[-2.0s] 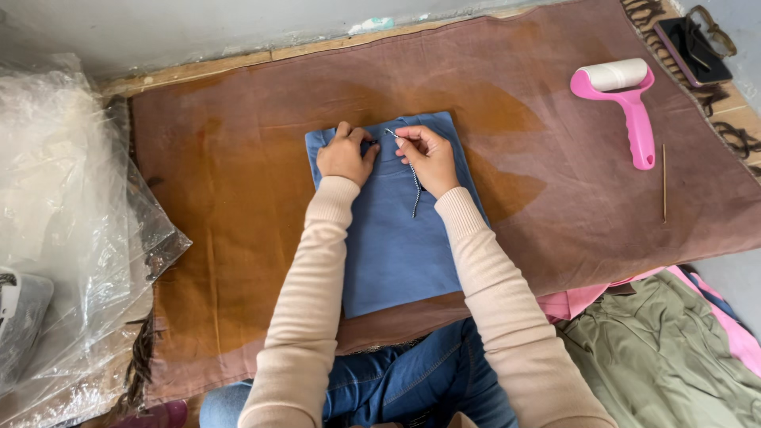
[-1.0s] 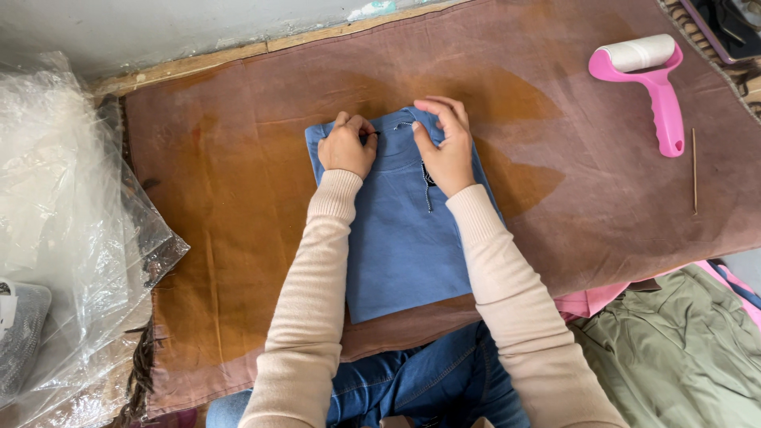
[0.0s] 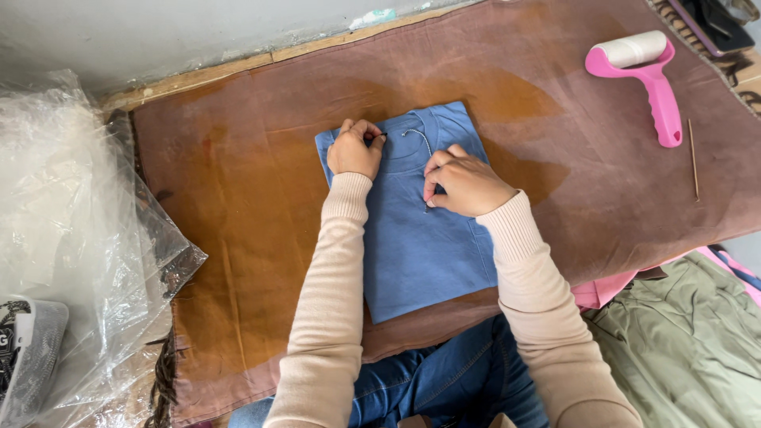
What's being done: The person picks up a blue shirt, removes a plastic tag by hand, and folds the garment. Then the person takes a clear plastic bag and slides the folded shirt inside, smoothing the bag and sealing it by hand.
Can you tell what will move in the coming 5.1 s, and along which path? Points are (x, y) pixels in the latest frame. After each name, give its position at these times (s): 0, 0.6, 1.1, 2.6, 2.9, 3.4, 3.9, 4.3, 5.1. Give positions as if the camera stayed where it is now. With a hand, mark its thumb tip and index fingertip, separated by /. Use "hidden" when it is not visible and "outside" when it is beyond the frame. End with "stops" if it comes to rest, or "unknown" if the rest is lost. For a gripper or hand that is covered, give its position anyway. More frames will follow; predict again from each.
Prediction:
black-and-white twisted string: (428, 150) (394, 132) (397, 130) (391, 130) (388, 132) (389, 132) (386, 132) hidden hidden
right hand: (432, 206)/(433, 202) (403, 133)/(400, 127) (406, 131)/(402, 129) (398, 133)/(396, 130) (397, 134)/(397, 132) (398, 134)/(397, 133) (391, 134)/(398, 133) (393, 138)/(393, 126) (398, 125)/(396, 113)

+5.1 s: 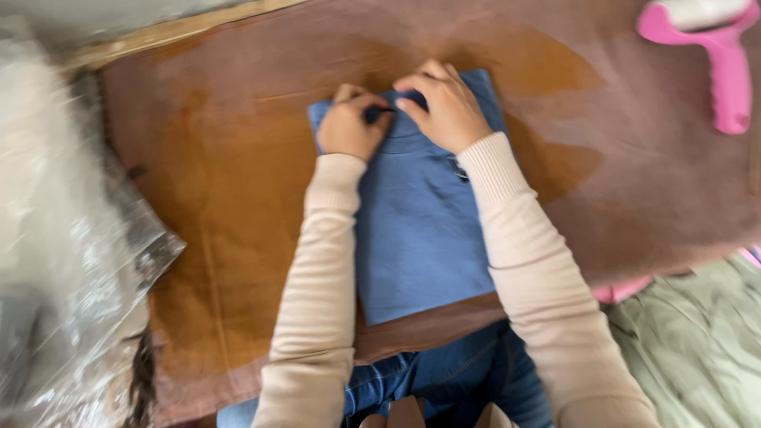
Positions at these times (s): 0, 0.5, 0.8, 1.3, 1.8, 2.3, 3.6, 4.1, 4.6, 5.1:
black hang tag with white G logo: (461, 171) (461, 171) (461, 171) (461, 171) (461, 171) (461, 171) (456, 166) (464, 96) (449, 128) (464, 111)
thin golden hook needle: (755, 147) (755, 147) (628, 131) (422, 105) (425, 109) (422, 110) (533, 83) stops
left hand: (388, 115)/(388, 104) (386, 115)/(385, 112) (387, 116)/(386, 111) (388, 117)/(386, 114) (388, 117)/(387, 115) (381, 124)/(381, 110) (417, 133)/(414, 118) (413, 109)/(412, 106) (410, 136)/(420, 125) (445, 131)/(442, 127)
right hand: (401, 102)/(398, 88) outside outside (445, 103)/(439, 101) (447, 107)/(443, 107) (439, 107)/(432, 108) (461, 159)/(462, 150) (472, 111)/(474, 93) (463, 132)/(461, 113) (481, 115)/(478, 104)

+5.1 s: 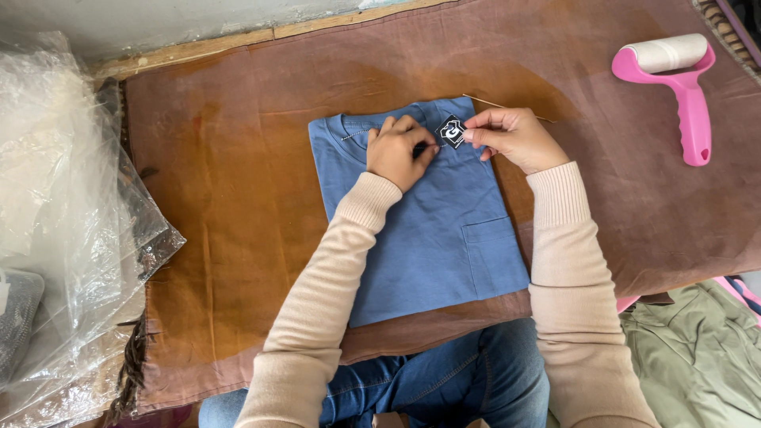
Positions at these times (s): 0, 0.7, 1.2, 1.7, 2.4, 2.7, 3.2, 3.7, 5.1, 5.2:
black hang tag with white G logo: (452, 132) (442, 133) (437, 136) (436, 134) (431, 138) (423, 145) (429, 161) (417, 159) (408, 152) (408, 153)
black-and-white twisted string: (433, 143) (424, 131) (429, 130) (433, 131) (405, 139) (397, 134) (395, 131) (396, 137) (379, 129) (378, 126)
left hand: (435, 150)/(432, 146) (427, 134)/(430, 118) (433, 133)/(432, 122) (427, 137)/(430, 124) (368, 140)/(364, 126) (361, 143)/(361, 140) (346, 131)/(349, 125) (401, 130)/(397, 119) (408, 134)/(398, 115) (405, 130)/(397, 111)
right hand: (466, 136)/(464, 127) (454, 139)/(457, 126) (446, 140)/(449, 126) (440, 135)/(442, 126) (443, 138)/(450, 134) (435, 148)/(442, 144) (443, 169)/(452, 161) (415, 144)/(418, 142) (397, 121)/(399, 109) (401, 120)/(407, 98)

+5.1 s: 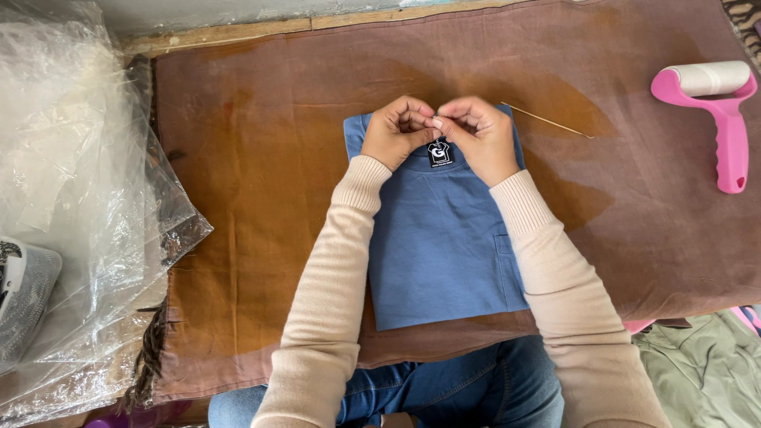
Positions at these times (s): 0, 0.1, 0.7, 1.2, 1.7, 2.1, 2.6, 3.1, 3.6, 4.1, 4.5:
black hang tag with white G logo: (440, 152) (439, 153) (435, 153) (436, 148) (437, 143) (437, 145) (437, 144) (436, 142) stops
left hand: (442, 134)/(434, 113) (440, 129)/(433, 109) (436, 123)/(432, 113) (429, 119)/(423, 112) (431, 122)/(428, 113) (435, 125)/(427, 117) (432, 121)/(422, 115) (432, 120)/(421, 110) (435, 121)/(421, 100) (434, 114)/(424, 108) (434, 121)/(432, 109)
right hand: (436, 119)/(439, 108) (440, 119)/(448, 98) (431, 129)/(436, 115) (430, 131)/(429, 124) (438, 121)/(439, 118) (433, 126)/(439, 122) (432, 129)/(436, 123) (436, 121)/(441, 115) (444, 119)/(446, 114) (436, 120)/(439, 115) (440, 113)/(445, 110)

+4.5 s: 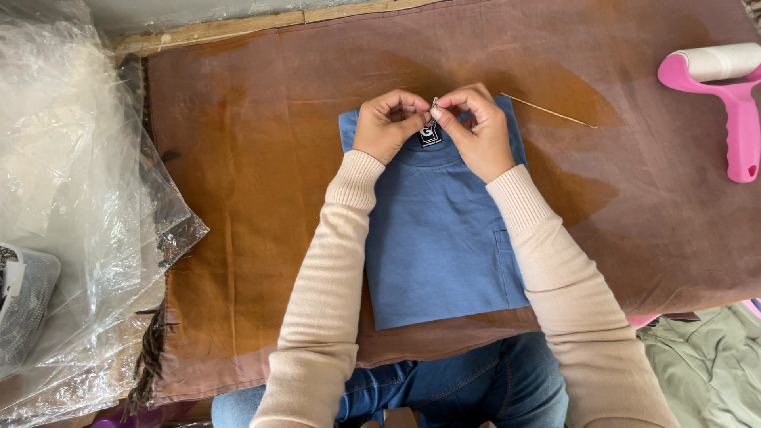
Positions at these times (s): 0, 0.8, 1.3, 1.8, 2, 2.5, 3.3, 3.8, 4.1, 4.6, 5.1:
black-and-white twisted string: (434, 106) (429, 121) (432, 121) (429, 119) (428, 117) (431, 120) (427, 112) (428, 113) (431, 110) (425, 115) (426, 120)
left hand: (431, 115)/(428, 103) (430, 133)/(427, 111) (430, 135)/(428, 108) (429, 127)/(421, 105) (424, 118)/(414, 109) (431, 120)/(426, 115) (416, 110)/(417, 112) (420, 111)/(410, 112) (425, 120)/(411, 104) (417, 117)/(408, 102) (421, 119)/(416, 109)
right hand: (436, 107)/(442, 103) (430, 126)/(430, 112) (433, 125)/(443, 113) (430, 123)/(432, 114) (438, 117)/(435, 118) (439, 120)/(437, 119) (448, 112)/(448, 98) (436, 120)/(448, 110) (427, 129)/(436, 102) (436, 122)/(443, 98) (444, 129)/(447, 114)

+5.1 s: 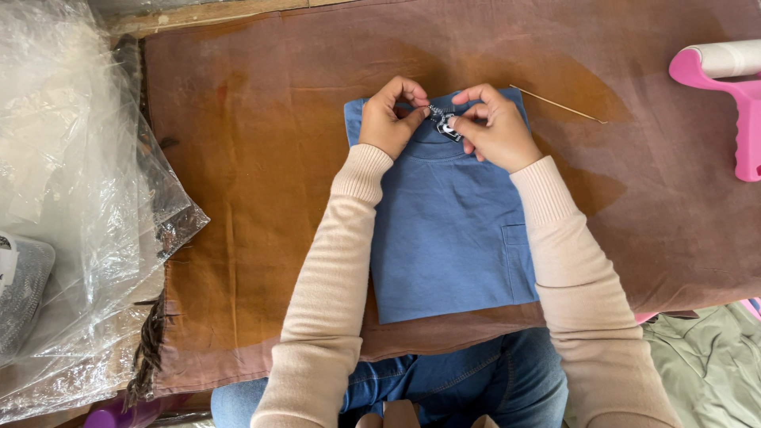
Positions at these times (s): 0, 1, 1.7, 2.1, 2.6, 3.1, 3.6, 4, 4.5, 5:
left hand: (427, 111)/(423, 100) (431, 110)/(419, 104) (442, 122)/(434, 105) (442, 119)/(443, 111) (443, 126)/(442, 110) (431, 109)/(433, 103) (427, 106)/(429, 101) (422, 104)/(423, 101) (430, 111)/(429, 104) (431, 122)/(428, 106)
right hand: (450, 121)/(454, 106) (443, 116)/(446, 116) (445, 114)/(449, 113) (443, 125)/(450, 117) (442, 127)/(442, 115) (437, 115)/(439, 109) (436, 126)/(437, 118) (434, 129)/(430, 118) (433, 129)/(435, 116) (438, 122)/(442, 114)

